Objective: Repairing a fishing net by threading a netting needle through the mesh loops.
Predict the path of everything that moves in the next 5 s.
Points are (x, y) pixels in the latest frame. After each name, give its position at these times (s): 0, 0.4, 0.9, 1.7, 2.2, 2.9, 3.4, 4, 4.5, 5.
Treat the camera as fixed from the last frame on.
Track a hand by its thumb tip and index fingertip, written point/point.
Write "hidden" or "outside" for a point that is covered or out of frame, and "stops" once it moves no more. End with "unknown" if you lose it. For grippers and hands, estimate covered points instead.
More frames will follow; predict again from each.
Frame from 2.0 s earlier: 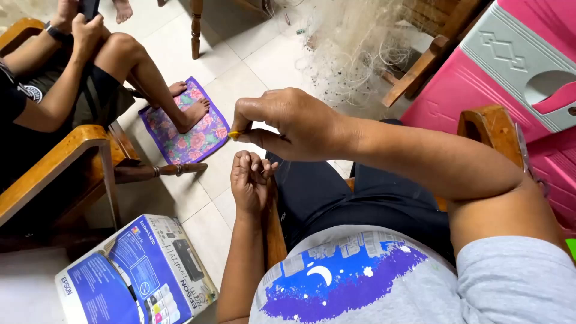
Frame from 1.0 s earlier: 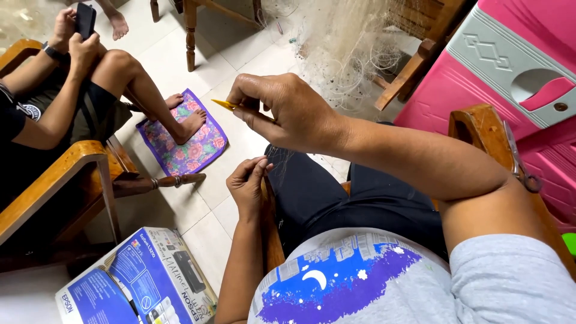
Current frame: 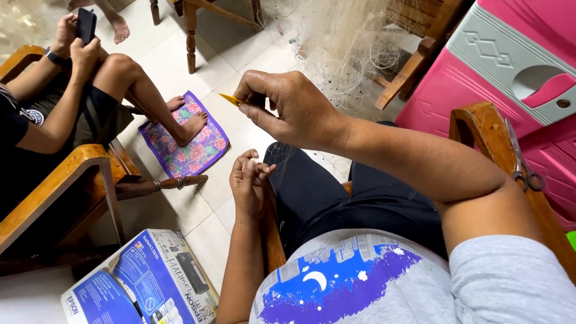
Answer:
yellow netting needle: (239, 102) (242, 100) (242, 99) (276, 141) (290, 159) (286, 158) (294, 213) (312, 186) (310, 193) (308, 196)
translucent fishing net: (279, 160) (278, 160) (281, 158) (281, 160) (285, 151) (283, 156) (289, 155) (290, 158) (295, 160) (295, 162)
left hand: (250, 161)/(248, 172) (256, 162)/(242, 174) (270, 161)/(251, 172) (269, 157)/(252, 170) (274, 158)/(257, 171) (281, 158)/(266, 169) (280, 158)/(263, 170) (281, 164)/(261, 175) (287, 173)/(263, 177) (291, 175)/(269, 178)
right hand: (244, 106)/(242, 108) (247, 104)/(246, 107) (248, 102)/(246, 106) (278, 143)/(275, 142) (289, 159)/(287, 158) (283, 158)/(280, 155) (294, 214)/(285, 210) (301, 189)/(290, 181) (299, 192)/(290, 188) (296, 194)/(287, 189)

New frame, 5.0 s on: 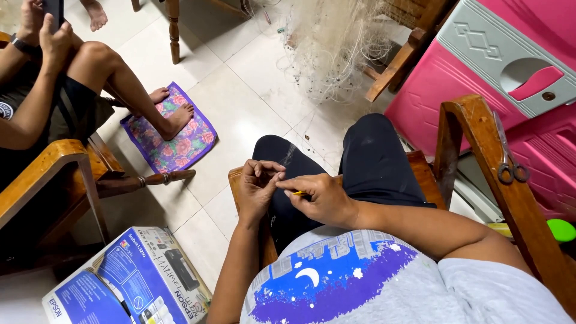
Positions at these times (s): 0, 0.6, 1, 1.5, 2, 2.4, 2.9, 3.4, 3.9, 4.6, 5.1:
yellow netting needle: (301, 193) (311, 184) (293, 180) (288, 173) (288, 172) (283, 172) (286, 175) (285, 171) (303, 160) (309, 158) (312, 161)
left hand: (282, 171)/(260, 174) (260, 168)/(250, 171) (247, 167)/(248, 170) (274, 182)/(260, 176) (251, 163)/(264, 177) (244, 166)/(261, 178) (249, 161)/(261, 175) (250, 165)/(264, 180) (275, 167)/(274, 181) (270, 171)/(271, 181) (284, 169)/(263, 179)
right hand: (289, 191)/(279, 187) (303, 176)/(288, 162) (299, 185)/(283, 180) (289, 178)/(286, 171) (291, 174)/(289, 170) (284, 176)/(287, 167) (289, 177)/(296, 176) (282, 172)/(278, 163) (298, 151)/(298, 149) (296, 164)/(289, 172) (292, 164)/(282, 168)

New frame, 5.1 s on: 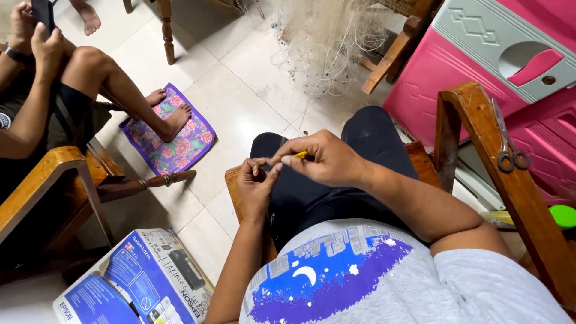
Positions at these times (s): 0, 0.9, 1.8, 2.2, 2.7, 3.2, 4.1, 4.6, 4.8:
yellow netting needle: (303, 155) (296, 156) (276, 164) (296, 162) (310, 187) (304, 221) (311, 173) (331, 178) (336, 169)
translucent fishing net: (274, 158) (273, 152) (273, 155) (280, 154) (282, 154) (283, 153) (281, 160) (288, 153) (301, 147)
left hand: (279, 164)/(258, 175) (264, 159)/(257, 175) (272, 162)/(266, 176) (271, 158)/(261, 177) (267, 160)/(259, 178) (266, 158)/(257, 177) (263, 181)/(252, 185) (259, 172)/(258, 130) (239, 154)/(281, 102)
right hand: (284, 159)/(273, 163) (283, 156)/(285, 150) (270, 165)/(268, 159) (304, 156)/(307, 151) (302, 192)/(297, 186) (292, 215)/(285, 218) (303, 170)/(305, 167) (322, 174)/(322, 174) (324, 167)/(323, 168)

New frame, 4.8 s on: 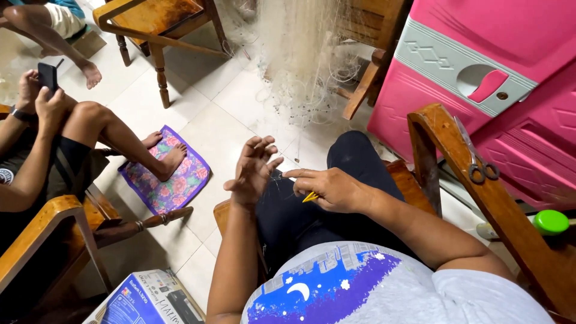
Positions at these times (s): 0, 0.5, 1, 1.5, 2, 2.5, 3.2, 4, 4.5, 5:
yellow netting needle: (312, 196) (327, 179) (314, 188) (314, 183) (321, 170) (305, 143) (328, 152) (303, 155) (283, 151) (239, 93)
translucent fishing net: (279, 178) (293, 179) (286, 171) (286, 169) (283, 164) (288, 154) (291, 152) (290, 150) (282, 155) (280, 166)
left hand: (221, 190)/(258, 138) (230, 181)/(279, 136) (228, 182)/(268, 138) (227, 177)/(275, 141) (220, 183)/(266, 137) (231, 179)/(275, 138) (243, 179)/(285, 139) (244, 179)/(288, 140) (242, 180)/(284, 139) (252, 181)/(288, 143)
right hand: (301, 195)/(300, 196) (311, 182)/(306, 189) (304, 188)/(295, 186) (301, 183)/(295, 187) (296, 169)/(287, 169) (308, 147)/(296, 141) (313, 157)/(317, 159) (306, 156)/(305, 153) (282, 155)/(282, 152) (235, 90)/(240, 93)

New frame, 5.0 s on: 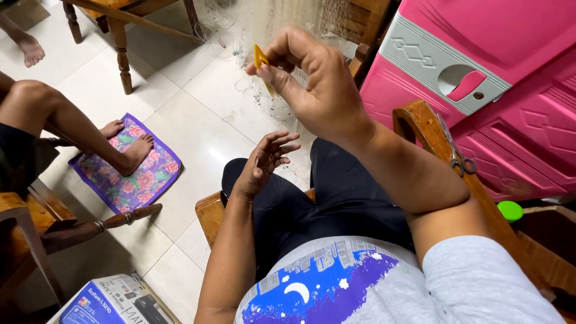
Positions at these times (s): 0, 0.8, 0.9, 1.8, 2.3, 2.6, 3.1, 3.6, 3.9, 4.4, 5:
yellow netting needle: (264, 68) (259, 79) (311, 127) (283, 148) (273, 109) (272, 147) (249, 145) (275, 90) (328, 46) (345, 45) (348, 77)
translucent fishing net: (282, 157) (280, 167) (278, 163) (278, 162) (280, 164) (280, 170) (277, 178) (281, 167) (281, 167) (284, 166) (284, 163)
left hand: (255, 174)/(288, 133) (258, 174)/(270, 153) (255, 172)/(263, 151) (258, 177)/(265, 152) (255, 179)/(268, 150) (258, 182)/(275, 143) (255, 179)/(271, 142) (240, 176)/(271, 151) (236, 177)/(270, 153) (233, 173)/(286, 161) (233, 168)/(294, 153)
right hand: (259, 66)/(265, 69) (265, 90)/(262, 76) (308, 116)/(299, 114) (280, 148)/(282, 140) (275, 111)/(275, 108) (278, 154)/(289, 161) (246, 151)/(248, 160) (274, 103)/(262, 114) (304, 60)/(299, 71) (317, 53)/(315, 66) (315, 83)/(309, 98)

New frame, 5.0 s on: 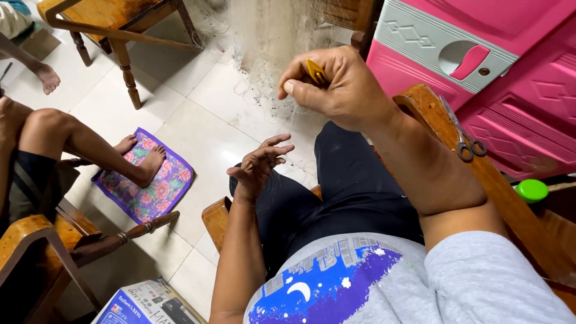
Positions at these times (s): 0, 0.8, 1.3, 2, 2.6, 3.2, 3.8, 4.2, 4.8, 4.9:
yellow netting needle: (318, 74) (313, 151) (294, 152) (293, 119) (281, 105) (274, 114) (299, 118) (299, 118) (274, 154) (272, 152)
left hand: (226, 174)/(288, 152) (218, 173)/(281, 159) (226, 172)/(285, 159) (226, 173)/(283, 155) (216, 174)/(273, 154) stops
right hand: (286, 84)/(282, 99) (301, 146)/(301, 137) (292, 146)/(290, 144) (295, 111)/(293, 109) (272, 128)/(275, 134) (272, 126)/(260, 124) (286, 136)/(283, 135) (286, 130)/(287, 128) (278, 145)/(277, 142) (280, 144)/(274, 145)

